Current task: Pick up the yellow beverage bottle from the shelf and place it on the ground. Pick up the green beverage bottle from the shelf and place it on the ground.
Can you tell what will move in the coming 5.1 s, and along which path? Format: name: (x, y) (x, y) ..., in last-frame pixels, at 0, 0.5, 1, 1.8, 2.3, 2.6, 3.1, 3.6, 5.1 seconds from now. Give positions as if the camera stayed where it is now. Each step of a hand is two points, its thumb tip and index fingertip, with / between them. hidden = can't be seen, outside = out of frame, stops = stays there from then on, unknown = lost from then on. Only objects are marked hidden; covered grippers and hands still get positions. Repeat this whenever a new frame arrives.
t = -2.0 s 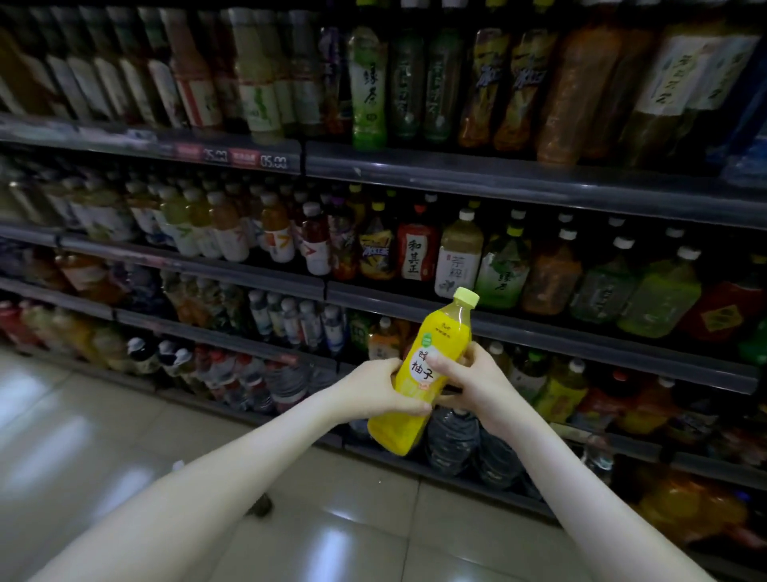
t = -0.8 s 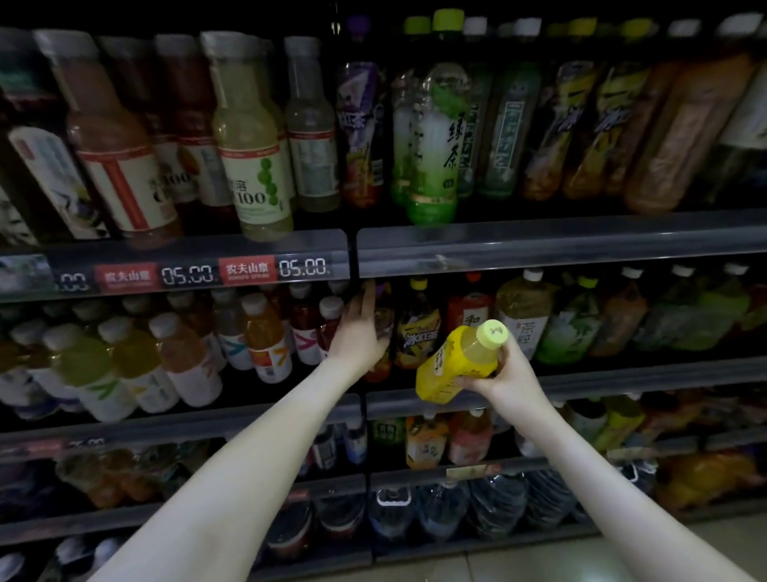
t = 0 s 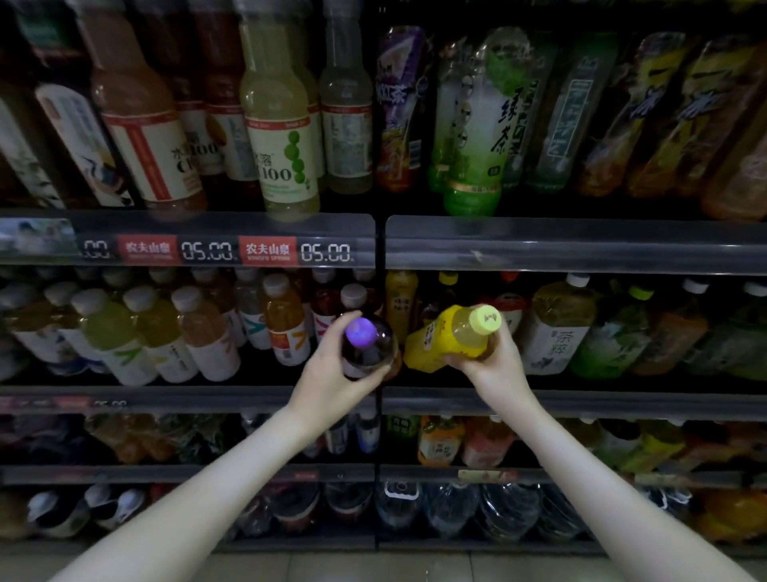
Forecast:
yellow drink bottle with light green cap: (448, 337) (393, 333) (394, 330) (395, 321) stops
iced tea bottle with purple cap: (367, 346) (311, 353) (306, 369) (382, 404) (697, 449) outside outside (447, 71) hidden
left hand: (388, 368)/(364, 314) (318, 348)/(275, 303) (307, 349)/(267, 317) (388, 374)/(364, 336) (759, 532)/(712, 455) outside (745, 211)/(737, 158) (492, 127)/(447, 75) outside
right hand: (442, 360)/(462, 316) (396, 336)/(409, 295) (402, 353)/(391, 304) (356, 417)/(372, 357) (701, 470)/(726, 425) outside outside (518, 106)/(547, 33) outside/(262, 553)

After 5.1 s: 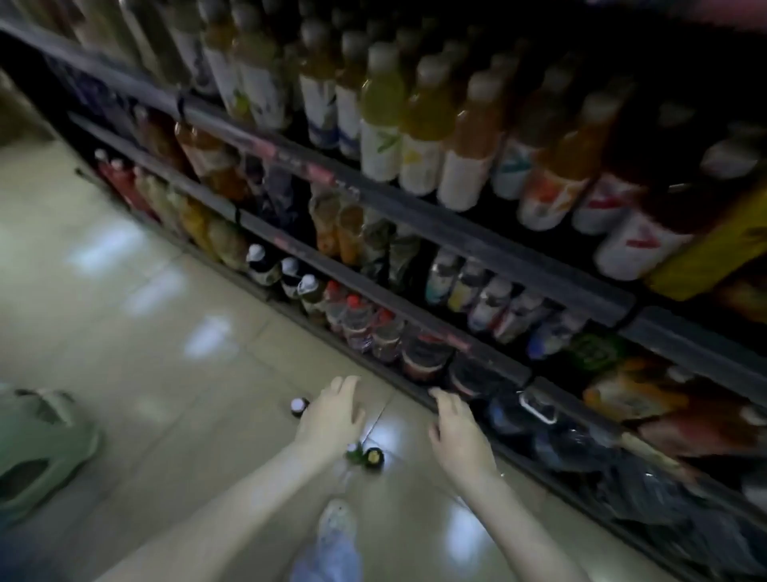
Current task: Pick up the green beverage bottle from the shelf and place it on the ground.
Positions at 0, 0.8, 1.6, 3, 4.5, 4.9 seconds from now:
green soda bottle with white cap: (355, 452) (330, 443) outside hidden hidden hidden
left hand: (360, 403)/(361, 376) (290, 455)/(294, 432) outside/(677, 529) unknown
right hand: (432, 417)/(433, 385) (345, 468)/(343, 454) (706, 546)/(686, 499) unknown

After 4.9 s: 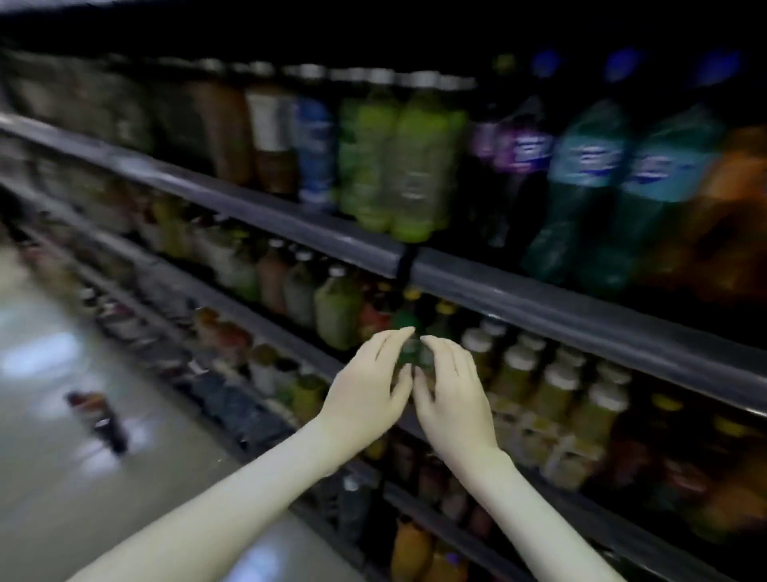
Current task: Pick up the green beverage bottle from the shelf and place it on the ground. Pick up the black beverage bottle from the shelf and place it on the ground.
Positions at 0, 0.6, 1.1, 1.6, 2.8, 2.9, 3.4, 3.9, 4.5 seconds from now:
cola bottle with yellow cap and red label: (111, 434) (111, 434) (111, 434) (100, 438) (152, 320) (192, 328) outside hidden outside
left hand: (409, 365)/(412, 329) (8, 404)/(9, 385) (1, 374)/outside (32, 433)/(37, 427) (89, 293)/(139, 293) (123, 288)/(180, 295) (736, 540)/outside outside outside
right hand: (417, 369)/(421, 340) (84, 371)/(88, 352) (64, 365)/(64, 357) (92, 423)/(96, 421) (95, 312)/(124, 288) (136, 319)/(166, 298) (669, 561)/outside unknown

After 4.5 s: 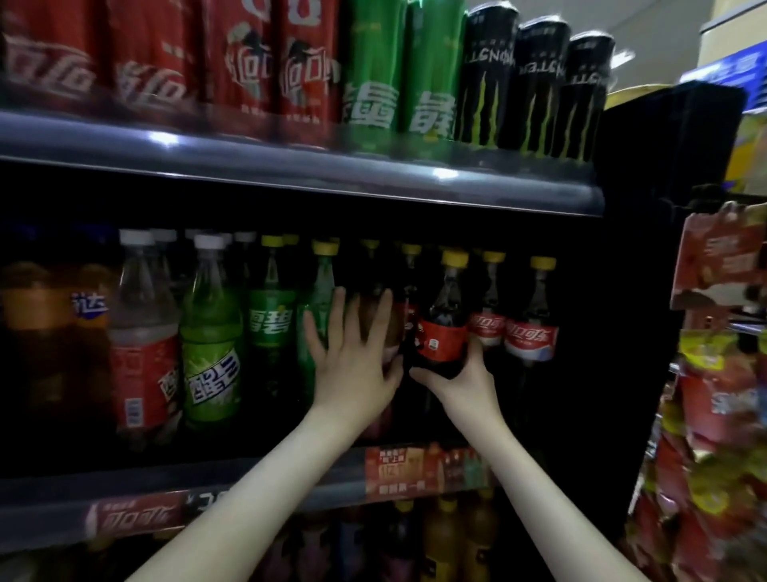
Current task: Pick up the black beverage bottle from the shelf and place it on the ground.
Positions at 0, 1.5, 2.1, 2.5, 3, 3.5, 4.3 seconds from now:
cola bottle with yellow cap and red label: (441, 342) (423, 337) stops
peach juice bottle with dark cap and pink label: (381, 342) outside outside outside (273, 573) outside outside
left hand: (399, 360)/(381, 291) outside outside/(226, 548) outside outside outside unknown
right hand: (410, 366)/(448, 324) outside outside outside outside outside unknown

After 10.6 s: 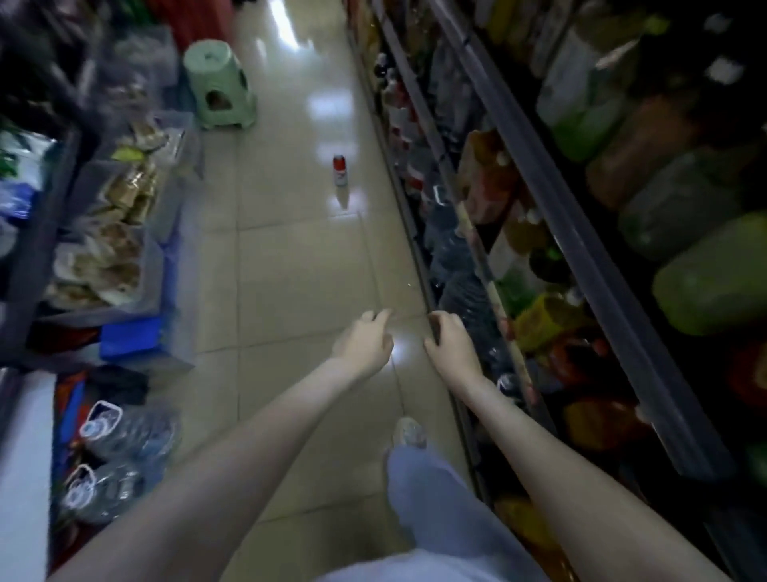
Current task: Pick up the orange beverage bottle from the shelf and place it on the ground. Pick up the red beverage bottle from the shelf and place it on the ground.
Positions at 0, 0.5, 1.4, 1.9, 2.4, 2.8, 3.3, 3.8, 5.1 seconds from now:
red drink bottle with white cap and label: (339, 170) (339, 170) (337, 167) (325, 136) (296, 9) outside outside outside outside
left hand: (385, 332)/(390, 306) (282, 145)/(281, 135) (312, 137)/(310, 132) (308, 116)/(310, 105) outside outside outside outside outside
right hand: (428, 336)/(429, 315) (320, 130)/(323, 120) (331, 147)/(335, 141) (314, 106)/(321, 105) outside outside outside outside outside

